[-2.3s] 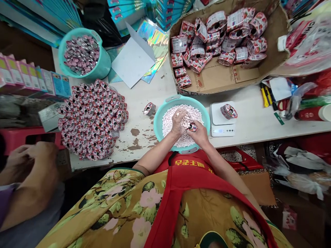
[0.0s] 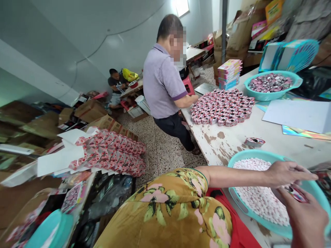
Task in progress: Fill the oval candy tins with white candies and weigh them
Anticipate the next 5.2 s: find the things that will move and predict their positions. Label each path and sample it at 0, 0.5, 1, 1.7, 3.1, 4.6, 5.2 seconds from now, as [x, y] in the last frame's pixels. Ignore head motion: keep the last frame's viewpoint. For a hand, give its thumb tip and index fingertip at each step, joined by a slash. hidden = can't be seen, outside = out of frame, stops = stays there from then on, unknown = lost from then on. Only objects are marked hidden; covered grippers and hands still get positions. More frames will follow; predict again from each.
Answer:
oval strawberry-print candy tin: hidden [294, 198] [295, 207] outside outside outside outside

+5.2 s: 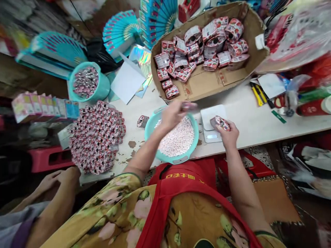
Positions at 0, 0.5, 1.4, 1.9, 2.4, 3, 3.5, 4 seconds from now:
oval strawberry-print candy tin: [189, 107] [149, 109] stops
oval strawberry-print candy tin: [220, 123] [215, 116] [215, 116] [188, 128] [186, 141] [188, 141] [188, 141] [215, 117]
left hand: [189, 110]/[188, 104] [150, 109]/[147, 105] [198, 117]/[198, 118] [172, 107]/[185, 112] [183, 122]/[187, 124] [185, 122]/[189, 126] [187, 126]/[190, 129] [178, 124]/[178, 126]
right hand: [216, 126]/[223, 120] [233, 126]/[245, 120] [222, 135]/[234, 130] [187, 129]/[190, 125] [183, 139]/[186, 137] [185, 143]/[189, 138] [185, 145]/[189, 140] [212, 119]/[218, 114]

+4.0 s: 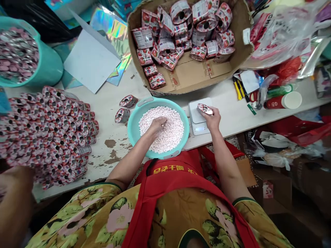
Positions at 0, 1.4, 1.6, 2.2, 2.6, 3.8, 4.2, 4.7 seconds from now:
oval strawberry-print candy tin: [205, 110] [209, 112] [209, 112] [198, 100] [104, 132] [118, 128] stops
oval strawberry-print candy tin: [157, 81] [157, 81] [157, 81] [157, 81] [157, 81] [183, 126] [171, 135] [169, 130]
left hand: [168, 118]/[167, 120] [205, 112]/[204, 113] [207, 110]/[207, 111] [190, 106]/[190, 107] [109, 132]/[107, 137] [165, 125]/[162, 129] [157, 121]/[159, 126] [161, 113]/[161, 121]
right hand: [202, 112]/[207, 107] [221, 139]/[222, 137] [221, 139]/[222, 138] [228, 86]/[232, 80] [169, 76]/[169, 67] [180, 130]/[183, 119] [166, 142]/[166, 133] [164, 136]/[166, 128]

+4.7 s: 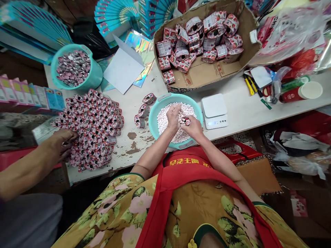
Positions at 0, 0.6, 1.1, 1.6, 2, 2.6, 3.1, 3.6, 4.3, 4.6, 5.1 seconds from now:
oval strawberry-print candy tin: [185, 121] [186, 119] [188, 118] [188, 118] [198, 115] [189, 114] [223, 104] [218, 103] stops
oval strawberry-print candy tin: [235, 53] [235, 53] [235, 53] [235, 53] [235, 53] [235, 53] [235, 53] [238, 49] [215, 101] [189, 119] [186, 117]
left hand: [180, 102]/[179, 110] [182, 98]/[180, 107] [186, 95]/[185, 106] [179, 91]/[181, 102] [174, 99]/[176, 108] [181, 93]/[178, 102] [189, 111]/[184, 108] [191, 121]/[190, 124] [175, 109]/[176, 115] [176, 101]/[177, 109] [181, 97]/[179, 105]
right hand: [181, 125]/[182, 119] [182, 122]/[183, 116] [182, 119]/[184, 114] [183, 120]/[184, 114] [193, 117]/[196, 110] [185, 117]/[185, 112] [218, 104]/[222, 101] [227, 48]/[226, 51] [210, 103]/[213, 95] [183, 123]/[185, 117] [182, 121]/[183, 115]

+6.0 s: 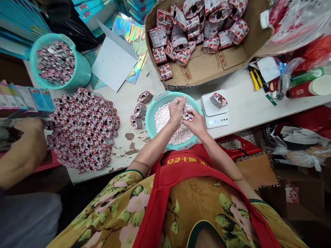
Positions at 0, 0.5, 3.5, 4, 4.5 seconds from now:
oval strawberry-print candy tin: [188, 116] [189, 116] hidden [220, 101] [220, 101]
oval strawberry-print candy tin: [185, 54] [185, 54] hidden hidden [198, 120]
left hand: [185, 93]/[182, 105] [187, 95]/[184, 105] [181, 109]/[178, 104] [186, 125]/[186, 124] [176, 111]/[178, 115]

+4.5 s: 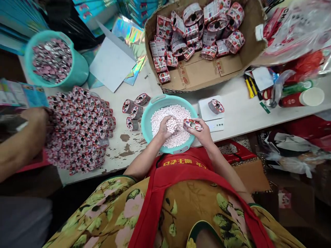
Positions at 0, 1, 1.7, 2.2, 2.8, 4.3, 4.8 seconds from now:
oval strawberry-print candy tin: [192, 125] [179, 126] [180, 127] [183, 123] [184, 127] [223, 136] [236, 136]
left hand: [172, 115]/[173, 119] [176, 107]/[173, 115] [181, 109]/[178, 113] [184, 105]/[180, 111] [158, 100]/[162, 105] [208, 108]/[204, 110] [219, 111]/[220, 107]
right hand: [189, 130]/[190, 121] [176, 130]/[177, 123] [176, 130]/[177, 125] [177, 128]/[178, 122] [178, 132]/[180, 122] [213, 137]/[217, 131] [226, 137]/[228, 132]

